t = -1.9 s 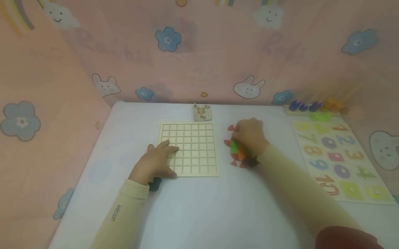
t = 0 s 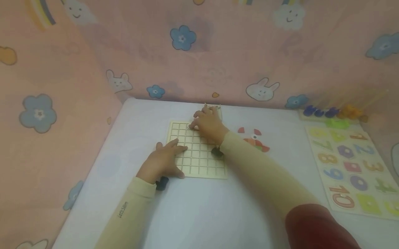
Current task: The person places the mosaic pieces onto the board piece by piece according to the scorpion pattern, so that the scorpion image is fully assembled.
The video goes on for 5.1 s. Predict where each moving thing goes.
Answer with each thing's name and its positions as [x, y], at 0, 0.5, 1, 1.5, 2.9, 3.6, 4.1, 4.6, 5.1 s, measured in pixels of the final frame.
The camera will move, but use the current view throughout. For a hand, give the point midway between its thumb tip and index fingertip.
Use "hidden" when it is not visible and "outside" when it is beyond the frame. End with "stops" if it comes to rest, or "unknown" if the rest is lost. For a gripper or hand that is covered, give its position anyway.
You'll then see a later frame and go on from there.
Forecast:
white eye tile: [254, 137] [254, 137] [254, 137] [254, 136] hidden hidden [205, 126] stops
right hand: [199, 127] [205, 121] [254, 131] [262, 142] unknown

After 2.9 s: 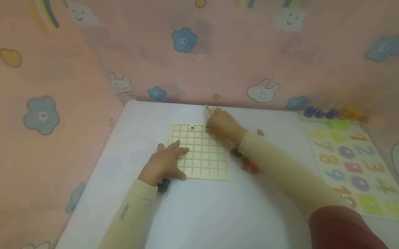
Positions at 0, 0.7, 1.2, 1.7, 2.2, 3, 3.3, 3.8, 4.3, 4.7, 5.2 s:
red quarter-circle tile: [261, 132] [261, 132] [261, 132] [260, 132] [260, 132] [256, 132] [256, 133] [223, 128] [212, 130] stops

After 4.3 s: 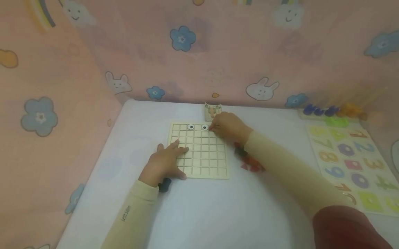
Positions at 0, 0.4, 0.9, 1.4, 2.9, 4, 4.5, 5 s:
red quarter-circle tile: hidden hidden hidden hidden [242, 132] [221, 132] stops
right hand: [216, 130] [217, 130] [219, 131] [227, 131] [247, 135] [225, 135] [226, 137] [227, 134]

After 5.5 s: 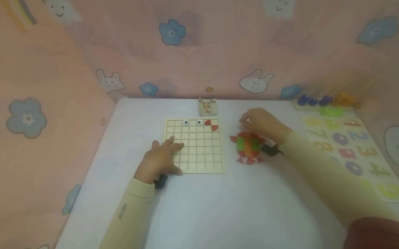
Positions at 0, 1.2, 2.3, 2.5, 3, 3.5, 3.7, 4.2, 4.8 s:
red quarter-circle tile: [254, 136] [256, 133] [199, 128] stops
right hand: [249, 125] [264, 135] [207, 132] [205, 131] [206, 125] [243, 121] [252, 132] [270, 145] [271, 146]

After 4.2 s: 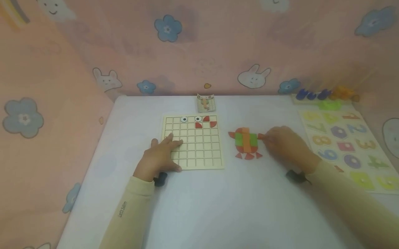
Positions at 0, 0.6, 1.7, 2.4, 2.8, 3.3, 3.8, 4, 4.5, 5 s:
red quarter-circle tile: [262, 137] [266, 140] [228, 133] [198, 139] stops
red quarter-circle tile: [232, 134] [232, 134] [232, 134] [232, 134] [232, 134] [232, 134] [231, 134] [229, 133] [226, 132] [196, 132]
right hand: [269, 140] [270, 141] [230, 139] [204, 142] [204, 142] [224, 122] [237, 137] [234, 136] [231, 135] [202, 136]

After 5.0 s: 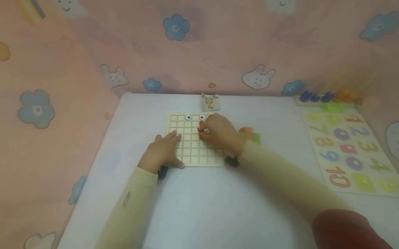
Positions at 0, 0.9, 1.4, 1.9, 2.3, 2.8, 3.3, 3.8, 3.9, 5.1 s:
red quarter-circle tile: [200, 130] [188, 137] stops
red triangle tile: [253, 155] [253, 155] [253, 155] [252, 156] [252, 157] [251, 158] [251, 163] [252, 164] [252, 163] [236, 167]
right hand: [206, 134] [194, 139] [196, 139] [215, 128] [252, 150] [253, 157] [254, 164] [256, 166] [256, 165] [240, 168]

